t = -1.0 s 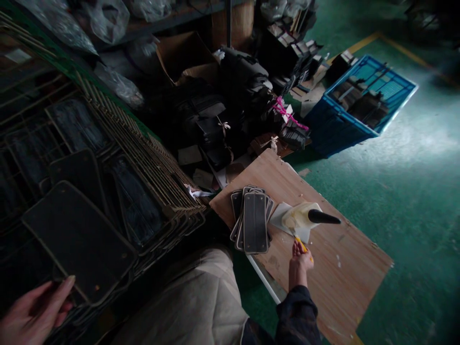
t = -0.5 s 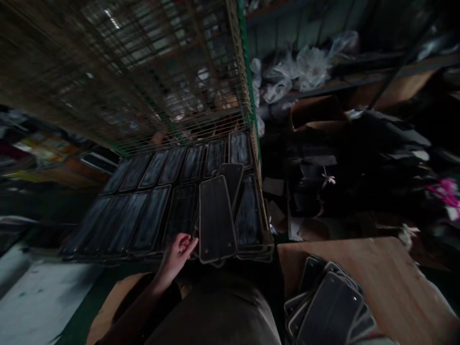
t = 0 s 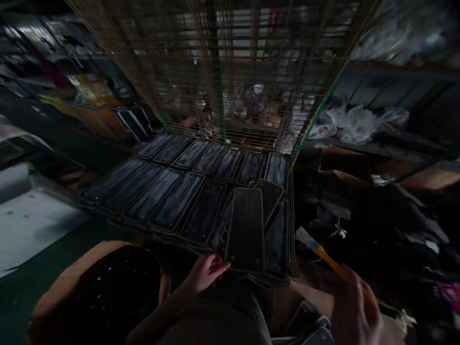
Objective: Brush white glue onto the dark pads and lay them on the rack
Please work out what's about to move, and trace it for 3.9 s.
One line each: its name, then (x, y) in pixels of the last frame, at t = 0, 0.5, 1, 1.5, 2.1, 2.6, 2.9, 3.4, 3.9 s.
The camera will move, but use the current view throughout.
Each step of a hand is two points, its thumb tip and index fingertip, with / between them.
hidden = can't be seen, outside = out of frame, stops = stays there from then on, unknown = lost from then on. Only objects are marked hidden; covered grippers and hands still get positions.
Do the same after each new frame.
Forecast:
yellow-handled glue brush: (332, 263) (261, 201) (257, 208) (251, 265) (256, 193) (239, 248) (238, 231) (243, 190) (238, 210)
dark rectangular pad: (247, 229) (240, 228) (239, 227) (239, 224) (240, 225) (238, 223) stops
left hand: (230, 263)/(221, 270) (224, 255)/(219, 268) (222, 254)/(217, 267) (220, 254)/(216, 267) (221, 254)/(217, 265) (218, 253)/(214, 265) (218, 253)/(214, 263) (216, 253)/(211, 260) (215, 253)/(210, 260)
right hand: (336, 276)/(332, 259) (263, 207)/(261, 200) (258, 216)/(255, 209) (260, 272)/(252, 262) (256, 197)/(254, 193) (247, 253)/(241, 247) (243, 231)/(240, 230) (244, 194)/(243, 191) (244, 212)/(241, 209)

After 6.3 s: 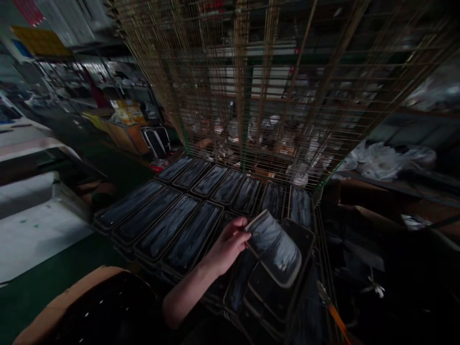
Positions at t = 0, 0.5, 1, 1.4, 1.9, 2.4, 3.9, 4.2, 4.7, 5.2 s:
yellow-handled glue brush: hidden hidden hidden (315, 247) (294, 291) (299, 280) (300, 226) (289, 232) (299, 228) (285, 261)
dark rectangular pad: (275, 247) (250, 193) stops
dark rectangular pad: (282, 275) (282, 275) (282, 275) (280, 266) (283, 266) stops
left hand: (250, 233)/(251, 230) (242, 197)/(237, 199) unknown

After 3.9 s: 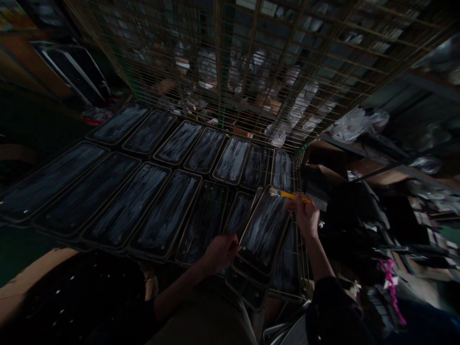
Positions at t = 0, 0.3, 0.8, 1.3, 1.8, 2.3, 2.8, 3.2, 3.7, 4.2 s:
yellow-handled glue brush: (290, 196) (279, 203) (288, 197) (273, 231) (261, 286) (304, 254) (286, 283) (286, 281) (296, 273) (305, 266)
dark rectangular pad: (265, 227) (265, 227) (265, 228) (268, 229) (268, 228) (267, 227) (268, 226) (267, 226) (256, 241) (204, 224)
left hand: (238, 247)/(237, 249) (238, 246)/(236, 248) (238, 246)/(236, 248) (238, 245)/(236, 249) (238, 246)/(236, 250) (240, 247)/(236, 250) (239, 246)/(237, 250) (239, 246)/(237, 251) (227, 246)/(218, 245) (175, 257)/(170, 260)
right hand: (298, 196)/(293, 195) (284, 208)/(279, 204) (292, 202)/(287, 197) (278, 243)/(273, 234) (270, 306)/(262, 292) (310, 268)/(306, 256) (294, 291)/(285, 279) (302, 294)/(294, 282) unknown

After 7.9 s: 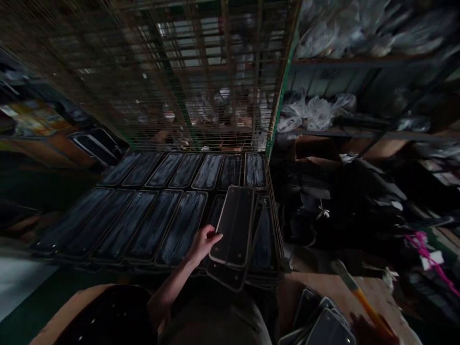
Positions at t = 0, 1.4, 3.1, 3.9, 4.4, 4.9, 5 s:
yellow-handled glue brush: (362, 298) (248, 170) (251, 213) (245, 212) (223, 266) (239, 197) (236, 203)
dark rectangular pad: (234, 226) (231, 228) (210, 213) (224, 235) stops
left hand: (222, 234)/(216, 237) (229, 198)/(226, 190) (192, 245)/(195, 251) (206, 260)/(201, 273) stops
right hand: (355, 297)/(348, 278) (248, 181)/(245, 175) (254, 216)/(257, 211) (245, 220)/(245, 215) (229, 265)/(226, 265) (239, 201)/(241, 199) (236, 208)/(238, 205)

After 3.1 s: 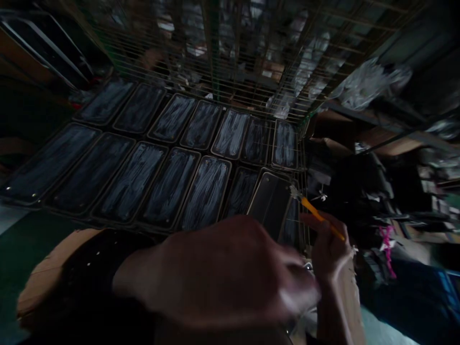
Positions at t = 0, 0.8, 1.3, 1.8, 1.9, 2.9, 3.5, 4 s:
yellow-handled glue brush: (315, 212) (295, 203) (277, 264) (291, 185) (284, 189) (269, 218) (302, 237) (285, 275)
dark rectangular pad: (270, 206) (262, 220) (263, 215) stops
left hand: (254, 246)/(251, 249) (242, 243)/(233, 253) stops
right hand: (325, 219)/(321, 211) (296, 214)/(293, 206) (289, 268)/(279, 262) (293, 191)/(290, 186) (286, 197)/(283, 192) (275, 227)/(269, 220) (309, 242)/(304, 235) (294, 284)/(288, 271)

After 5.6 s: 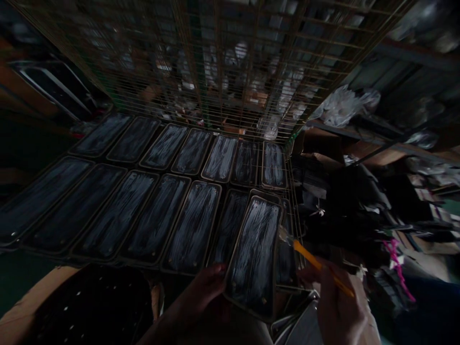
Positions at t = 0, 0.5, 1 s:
dark rectangular pad: (255, 255) (297, 219) (258, 161)
left hand: (233, 281)/(235, 279) (261, 211)/(270, 194) (250, 172)/(247, 173)

